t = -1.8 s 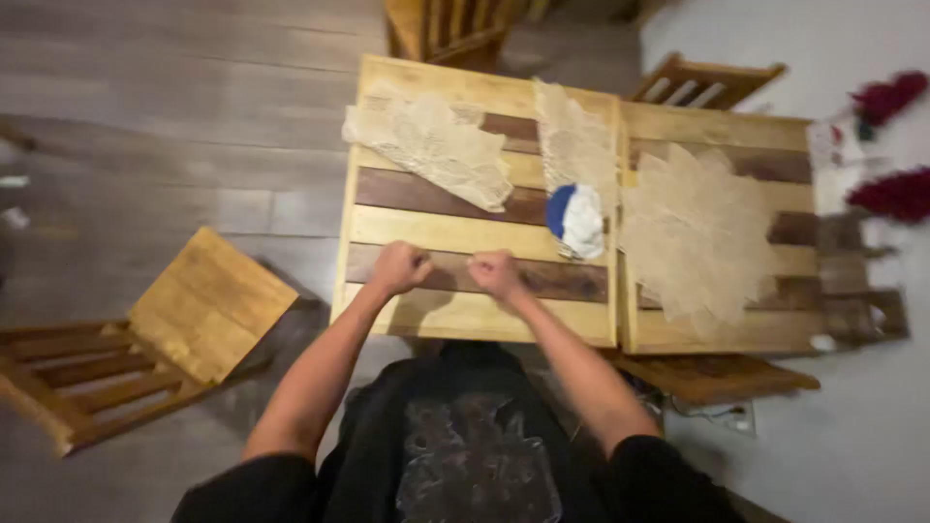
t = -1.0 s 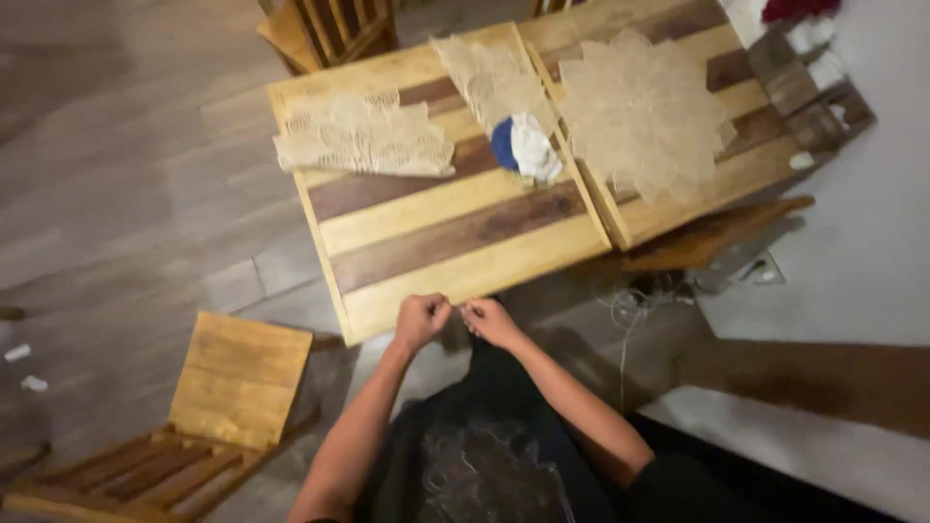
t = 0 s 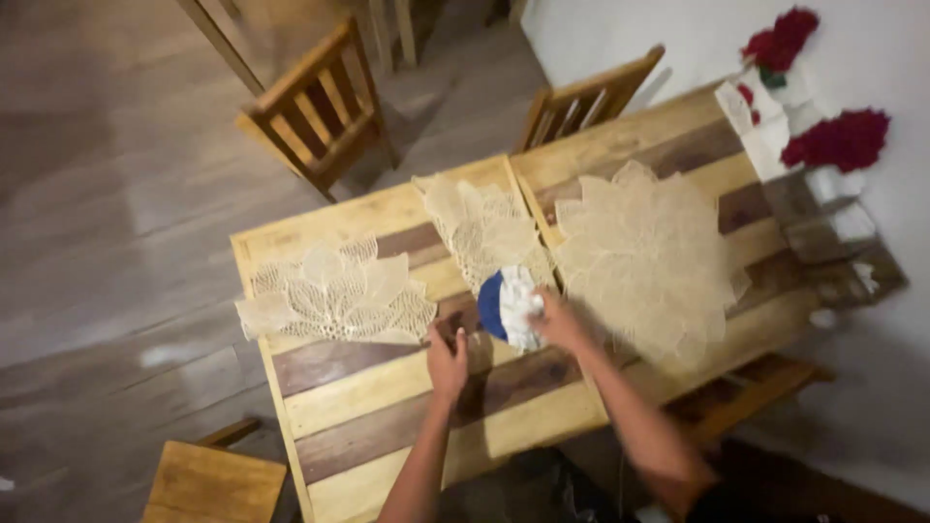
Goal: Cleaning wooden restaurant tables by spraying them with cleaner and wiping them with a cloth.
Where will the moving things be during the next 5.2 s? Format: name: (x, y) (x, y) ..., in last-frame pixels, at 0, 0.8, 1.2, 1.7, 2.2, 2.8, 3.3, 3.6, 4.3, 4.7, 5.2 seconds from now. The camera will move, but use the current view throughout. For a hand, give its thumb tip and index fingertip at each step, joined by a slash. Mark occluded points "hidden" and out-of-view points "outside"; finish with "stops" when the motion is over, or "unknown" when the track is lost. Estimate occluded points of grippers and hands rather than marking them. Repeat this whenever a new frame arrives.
blue, white and orange cleaning cloth: (511, 307) (553, 362) (544, 402) (544, 402) (560, 380) (532, 383) (532, 362) stops
folded cream lace placemat: (484, 232) (432, 398) (321, 407) (375, 411) stops
cream flower-shaped lace placemat: (644, 264) (644, 264) (644, 264) (644, 264) (644, 264) (644, 264) (644, 264) (644, 264) (644, 264) (644, 264) (709, 310)
left hand: (459, 328)/(444, 318) (398, 387)/(388, 370) (353, 417)/(344, 409) (402, 479)/(407, 462) (508, 433)/(517, 421) (535, 434)/(528, 403) (535, 501)/(519, 470) (534, 477)/(515, 449) (610, 398)/(598, 373) (635, 405)/(625, 389) (631, 408)/(622, 392)
right hand: (524, 319)/(528, 301) (537, 377)/(549, 356) (401, 460)/(410, 432) (447, 482)/(443, 487) (570, 405)/(581, 386) (546, 426)/(540, 406) (542, 448)/(546, 459) (581, 432)/(588, 455) (677, 378)/(678, 394) (662, 403)/(685, 361) (670, 386)/(676, 357)

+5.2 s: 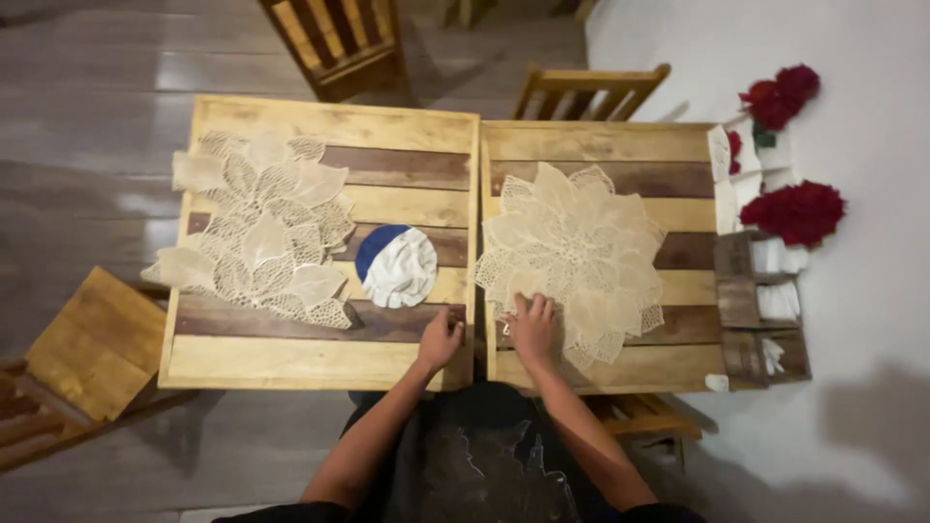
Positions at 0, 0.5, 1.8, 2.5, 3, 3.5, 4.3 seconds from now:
blue, white and orange cleaning cloth: (397, 266) (397, 266) (397, 266) (397, 266) (397, 266) (397, 266) (383, 248)
folded cream lace placemat: (253, 273) (253, 273) (253, 273) (259, 259) (264, 249) (218, 205) (347, 218)
cream flower-shaped lace placemat: (570, 261) (541, 276) (452, 291) (213, 287) (121, 303) (87, 256) (267, 263)
left hand: (463, 323)/(461, 308) (413, 323)/(412, 313) (388, 292)/(412, 298) (148, 342)/(151, 330) (31, 348)/(41, 330) outside (229, 324)/(241, 313)
right hand: (503, 314)/(517, 290) (477, 304)/(476, 299) (395, 308)/(411, 308) (249, 325)/(252, 317) (229, 292)/(215, 278) (192, 198)/(167, 183) (384, 269)/(378, 246)

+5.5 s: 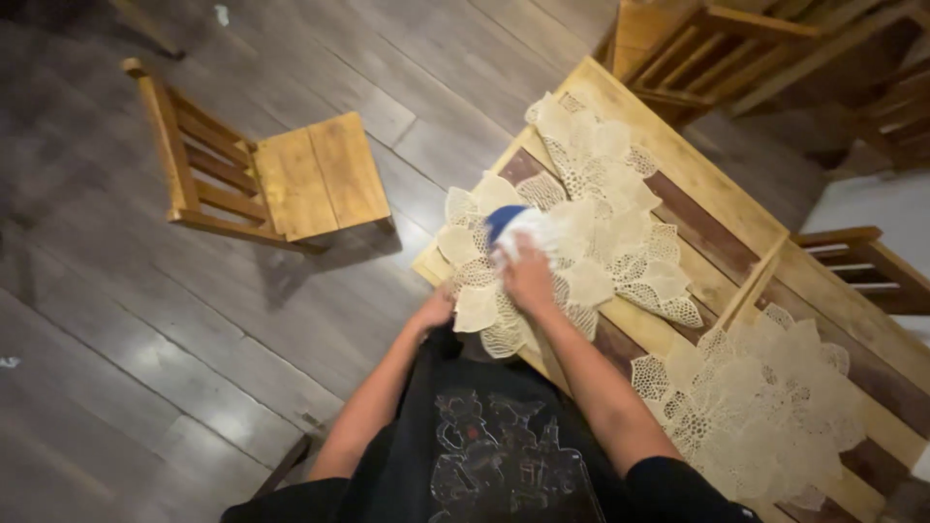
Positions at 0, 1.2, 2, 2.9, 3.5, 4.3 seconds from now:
blue, white and orange cleaning cloth: (520, 234) (504, 288) (526, 239) (476, 257) (630, 305) (512, 213)
cream flower-shaped lace placemat: (516, 266) (489, 253) (490, 272) (484, 237) (524, 218) (489, 188)
left hand: (459, 289)/(464, 270) (424, 265)/(434, 256) (412, 246)/(431, 237) (422, 207)/(431, 197) (516, 332)/(542, 315) (421, 234)/(446, 211)
right hand: (503, 269)/(498, 244) (500, 299)/(499, 280) (526, 249)/(536, 232) (464, 266)/(475, 253) (642, 304)/(649, 295) (497, 231)/(503, 213)

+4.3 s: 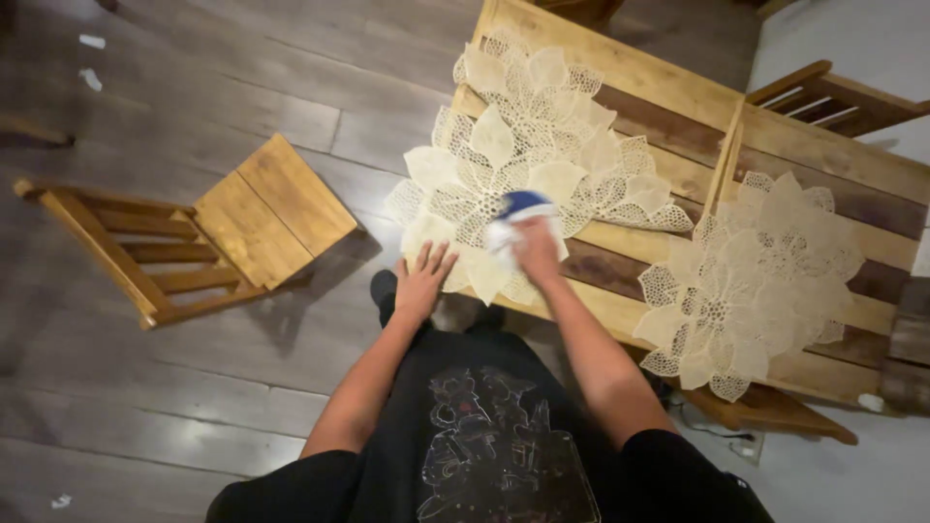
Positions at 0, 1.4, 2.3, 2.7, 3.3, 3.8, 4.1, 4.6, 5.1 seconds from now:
blue, white and orange cleaning cloth: (522, 224) (468, 214) (563, 298) (595, 312) (666, 300) stops
cream flower-shaped lace placemat: (484, 203) (496, 219) (534, 261) (570, 260) (533, 260) (547, 257) (584, 232) (570, 239) (552, 225)
left hand: (434, 278)/(452, 248) (447, 234)/(441, 218) (533, 270)/(517, 235) (590, 284)/(585, 245) (538, 270)/(533, 228) (505, 275)/(515, 244) (558, 280)/(584, 249) (542, 283)/(572, 250) (535, 273)/(554, 244)
right hand: (512, 246)/(511, 226) (467, 248)/(459, 232) (576, 314)/(579, 302) (619, 332)/(616, 317) (586, 337)/(594, 316) (563, 309)/(567, 295) (614, 282)/(626, 257) (615, 271)/(624, 247) (547, 305)/(549, 262)

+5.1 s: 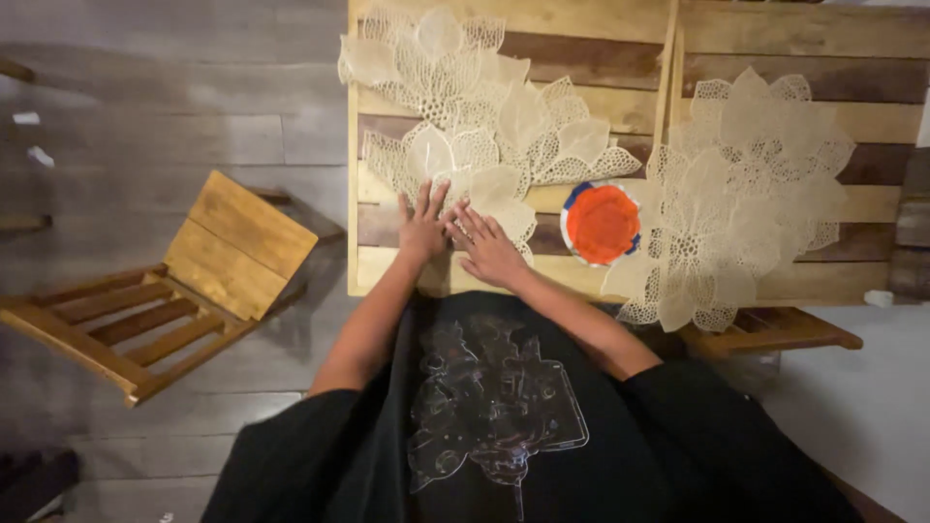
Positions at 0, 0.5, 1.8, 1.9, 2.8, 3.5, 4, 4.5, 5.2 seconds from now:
cream flower-shaped lace placemat: (450, 182) (457, 189) (409, 233) (408, 237) (401, 219) (417, 223) (418, 222) (426, 220) (413, 213)
left hand: (453, 233)/(465, 200) (442, 239)/(463, 200) (388, 255)/(400, 258) (387, 254)/(397, 260) (388, 242)/(396, 254) (386, 256)/(383, 268) (366, 241)/(366, 254) (364, 241)/(363, 256) (435, 257)/(435, 264)
right hand: (460, 266)/(448, 223) (462, 268)/(461, 224) (430, 270)/(435, 279) (426, 272)/(431, 281) (419, 264)/(420, 273) (399, 255)/(395, 265) (413, 247)/(411, 257) (409, 253)/(414, 255) (461, 268)/(461, 276)

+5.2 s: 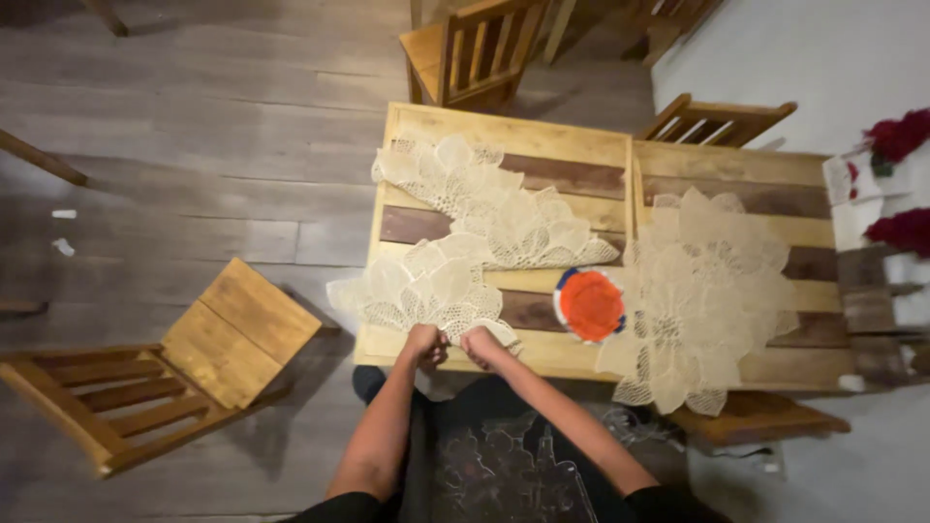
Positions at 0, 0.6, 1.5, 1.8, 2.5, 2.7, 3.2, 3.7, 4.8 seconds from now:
blue, white and orange cleaning cloth: (589, 305) (589, 305) (589, 305) (589, 305) (589, 305) (589, 305) (589, 305) (589, 305) (615, 301)
cream flower-shaped lace placemat: (424, 292) (429, 299) (447, 294) (444, 293) (437, 254) (429, 252) (456, 257) (529, 211) (536, 230)
left hand: (440, 333)/(441, 339) (449, 333)/(457, 341) (391, 318)/(396, 322) (392, 314)/(395, 321) (400, 278)/(408, 274) (438, 283)/(438, 265) (440, 305)/(447, 278) (499, 202)/(511, 175) (598, 335)/(611, 317)
right hand: (465, 343)/(465, 349) (473, 347)/(478, 353) (429, 323)/(423, 328) (430, 318)/(425, 324) (440, 290)/(431, 287) (460, 311)/(451, 265) (508, 297)/(501, 283) (606, 203)/(624, 164) (642, 411)/(641, 398)

